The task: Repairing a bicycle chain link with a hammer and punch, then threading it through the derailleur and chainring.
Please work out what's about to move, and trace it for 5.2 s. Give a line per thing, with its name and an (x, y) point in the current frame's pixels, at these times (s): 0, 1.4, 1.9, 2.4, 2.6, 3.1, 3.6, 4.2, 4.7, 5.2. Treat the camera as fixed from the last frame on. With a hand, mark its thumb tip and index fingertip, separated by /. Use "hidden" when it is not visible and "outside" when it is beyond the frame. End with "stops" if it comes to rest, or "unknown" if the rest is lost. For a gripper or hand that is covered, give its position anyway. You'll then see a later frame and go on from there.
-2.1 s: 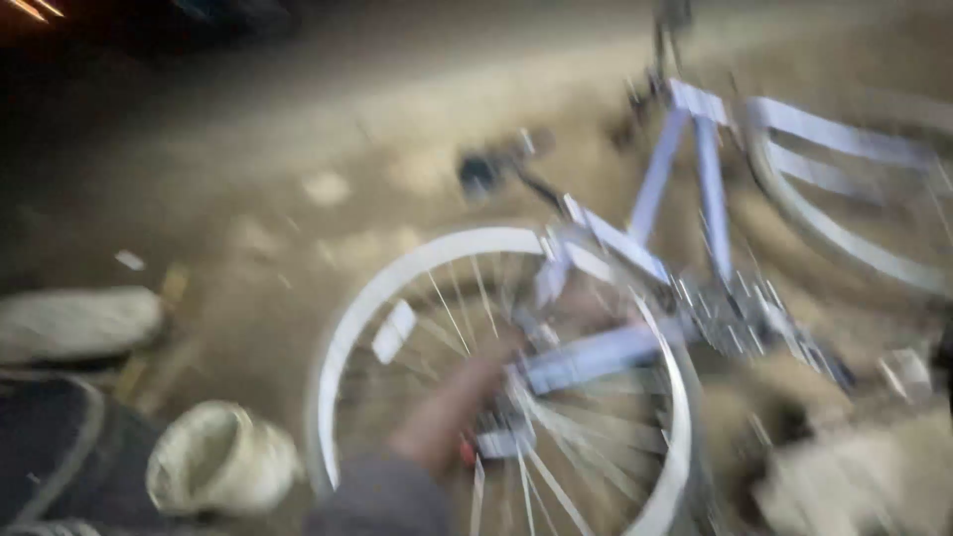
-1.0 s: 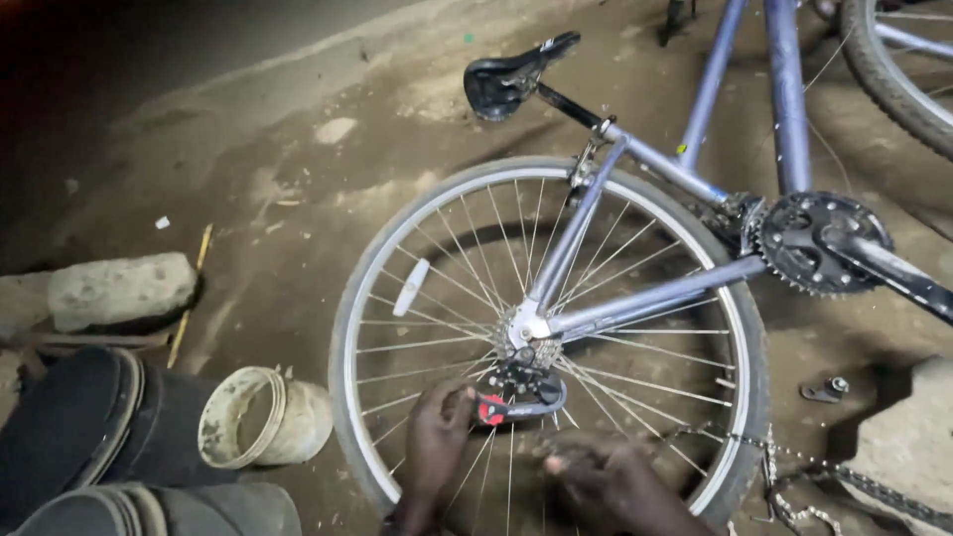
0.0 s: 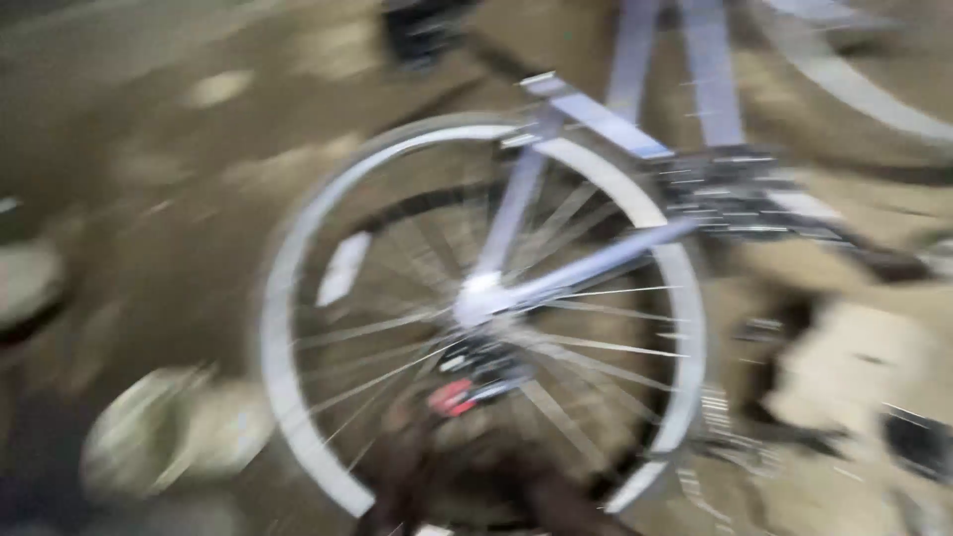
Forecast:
rear derailleur with red pulley: (479, 378) (440, 381) (442, 380) (443, 380) (445, 378) (441, 381) (436, 379) (432, 379) (441, 376) (442, 381)
left hand: (476, 385)/(482, 366) (419, 469)/(416, 439) (414, 459)/(414, 440) (412, 462)/(410, 436) (408, 462)/(412, 435) (404, 458)/(403, 436) (404, 454)/(398, 423) (400, 446)/(398, 425) (424, 449)/(417, 441) (424, 446)/(423, 418)

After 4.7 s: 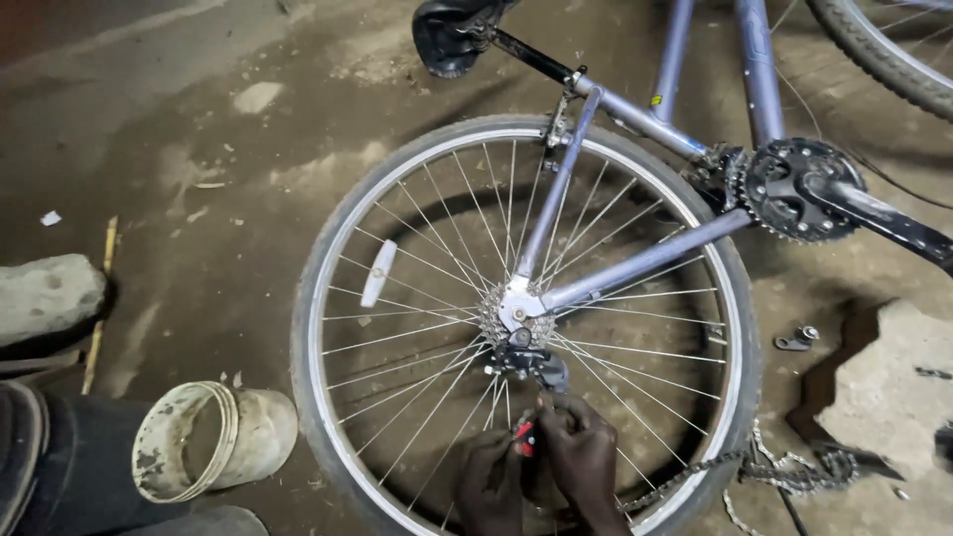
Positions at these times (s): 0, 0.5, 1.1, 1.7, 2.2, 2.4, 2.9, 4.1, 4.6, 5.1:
bicycle chain: (700, 467) (693, 465) (701, 460) (667, 444) (654, 448) (649, 445) (708, 455) (691, 471) (694, 469) (699, 467)
rear derailleur with red pulley: (539, 381) (542, 386) (539, 393) (544, 393) (549, 390) stops
left hand: (520, 453)/(514, 444) (524, 450)/(522, 422) (517, 452)/(512, 406) (533, 459)/(524, 424) (538, 454)/(533, 428) (532, 457)/(533, 432) (541, 460)/(537, 443) (543, 455)/(528, 412) (536, 460)/(544, 403) (536, 453)/(548, 402)
right hand: (542, 408)/(544, 407) (581, 411)/(575, 401) (583, 401)/(580, 399) (602, 332)/(598, 334) (614, 327)/(607, 332) (628, 355)/(620, 358) (588, 418)/(588, 416) (577, 428)/(573, 423) (580, 425)/(581, 419) (582, 423)/(573, 414)

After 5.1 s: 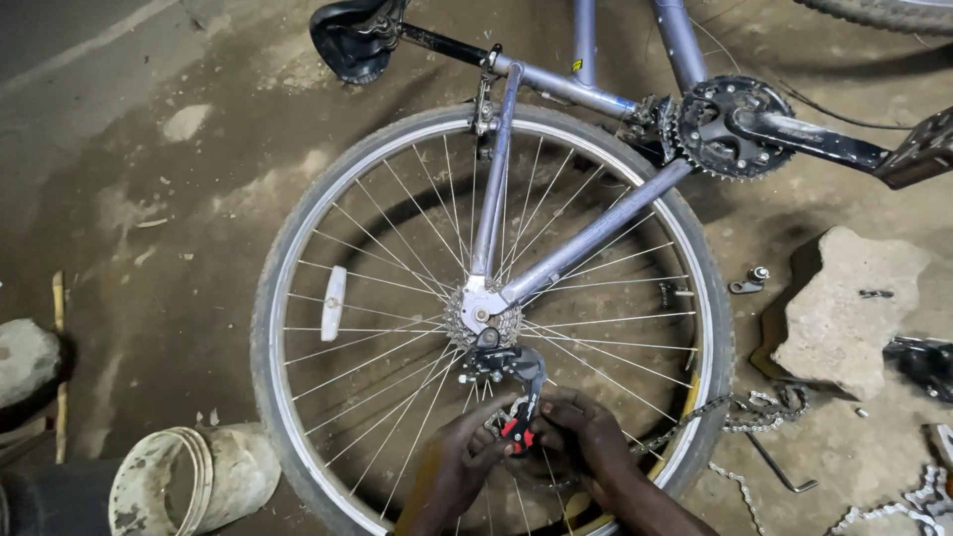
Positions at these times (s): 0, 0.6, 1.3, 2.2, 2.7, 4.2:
bicycle chain: (667, 436) (670, 433) hidden (683, 420) (655, 427) (650, 421)
left hand: (505, 450)/(511, 396) (506, 451)/(505, 405) (477, 426)/(504, 411) (496, 443)/(500, 429) (498, 447)/(503, 439) (487, 442)/(486, 410)
right hand: (551, 410)/(542, 402) (553, 408)/(545, 393) (573, 375)/(565, 371) (547, 367)/(542, 360) (553, 359)/(548, 349) (516, 394)/(513, 383)

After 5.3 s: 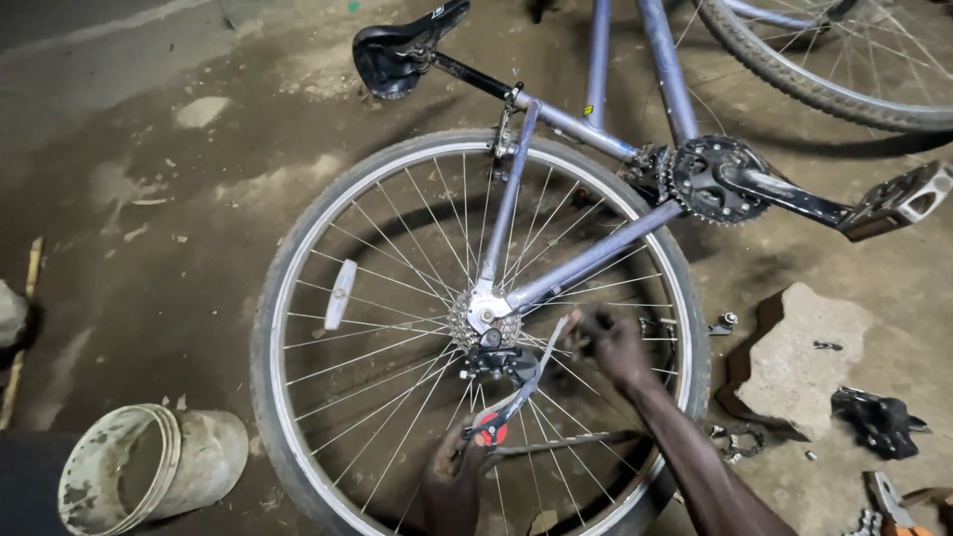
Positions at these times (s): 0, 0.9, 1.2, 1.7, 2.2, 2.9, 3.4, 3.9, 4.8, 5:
bicycle chain: (581, 439) (563, 440) (557, 440) (540, 440) (519, 392) (531, 432) (534, 435) (497, 442) (476, 394) (477, 393)
left hand: (480, 444)/(472, 419) (476, 444)/(467, 433) (479, 448)/(481, 442) (479, 435)/(485, 427) (472, 399)/(470, 400) (486, 381)/(487, 378) (461, 377)/(466, 358) (451, 355)/(453, 343) (229, 313)/(236, 308) (181, 292)/(195, 289)
right hand: (571, 314)/(567, 318) (536, 325)/(535, 322) (523, 348)/(517, 342) (549, 360)/(506, 352) (531, 351)/(515, 342) (521, 357)/(514, 358) (556, 371)/(544, 393) (518, 461)/(506, 450) (545, 437)/(555, 454) (587, 410)/(607, 437)

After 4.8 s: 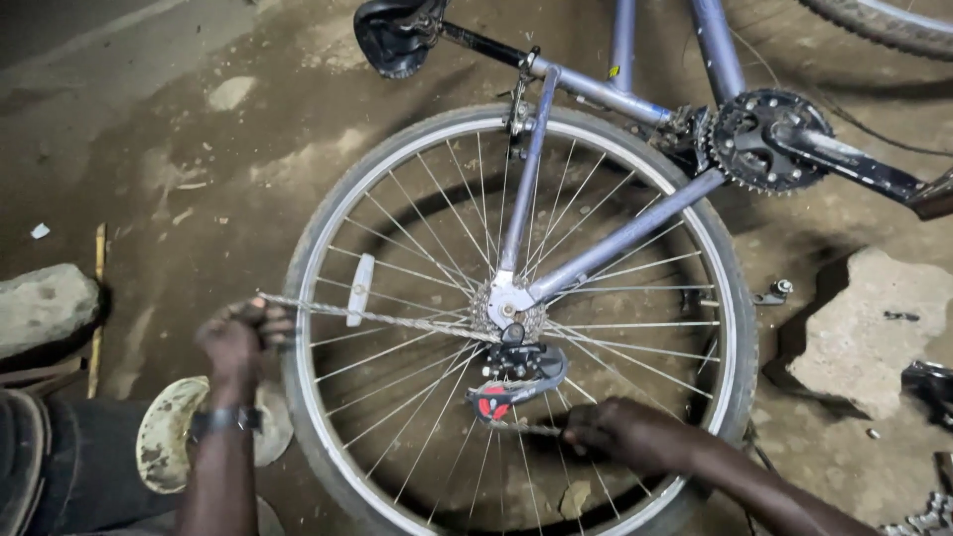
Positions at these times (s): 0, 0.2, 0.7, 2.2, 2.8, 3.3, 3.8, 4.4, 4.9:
bicycle chain: (499, 387) (500, 385) (512, 390) (567, 415) (558, 411) (555, 401) (553, 401) (559, 405) (561, 405)
left hand: (254, 309)/(260, 304) (209, 289)/(222, 285) (180, 210)/(199, 209) (453, 105)/(455, 102) (487, 187)/(490, 185) (493, 206)/(494, 206) (480, 349)/(477, 350) (489, 345)/(483, 344) (460, 339)/(464, 336)
right hand: (569, 437)/(581, 453) (616, 408)/(638, 436) (737, 395)/(741, 402) (670, 311)/(671, 294) (538, 237)/(527, 223) (568, 210)/(569, 211) (586, 203)/(586, 182) (578, 208)/(567, 193) (582, 198)/(568, 195)

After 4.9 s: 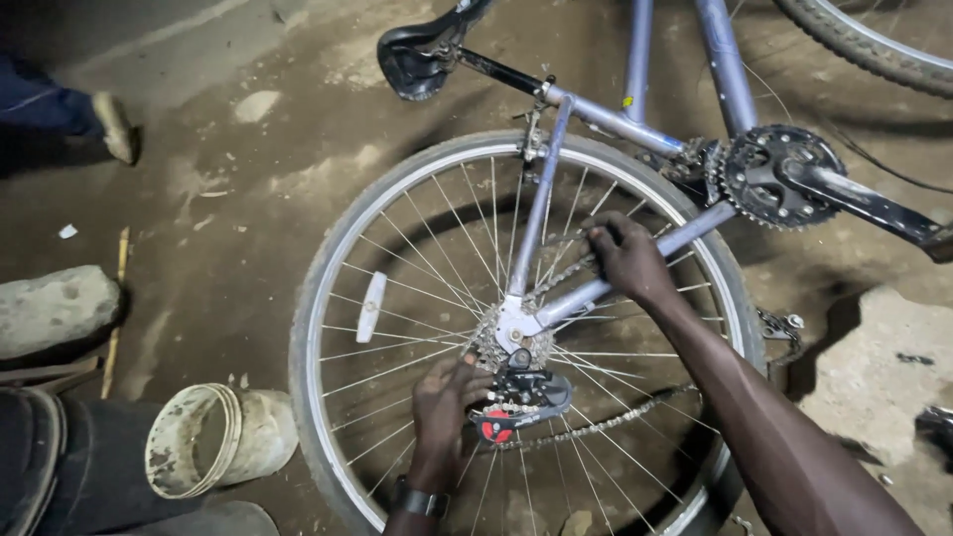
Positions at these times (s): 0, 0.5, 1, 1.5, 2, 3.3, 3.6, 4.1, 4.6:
bicycle chain: (566, 436) (570, 432) (567, 425) (565, 432) (598, 414) (659, 398) (631, 407) (661, 382) (708, 380)
left hand: (468, 364)/(471, 360) (486, 345)/(482, 329) (489, 348)/(483, 327) (496, 340)/(490, 322) (492, 357)/(494, 323) (670, 144)/(675, 129) (681, 137)/(681, 126) (684, 140)/(683, 137) (677, 174)/(682, 166)
right hand: (594, 228)/(581, 225) (641, 205)/(641, 193) (643, 206)/(644, 185) (621, 193)/(622, 180) (667, 187)/(670, 169) (786, 397)/(786, 357) (785, 387)/(785, 360) (799, 328)/(815, 308) (904, 262)/(906, 254)

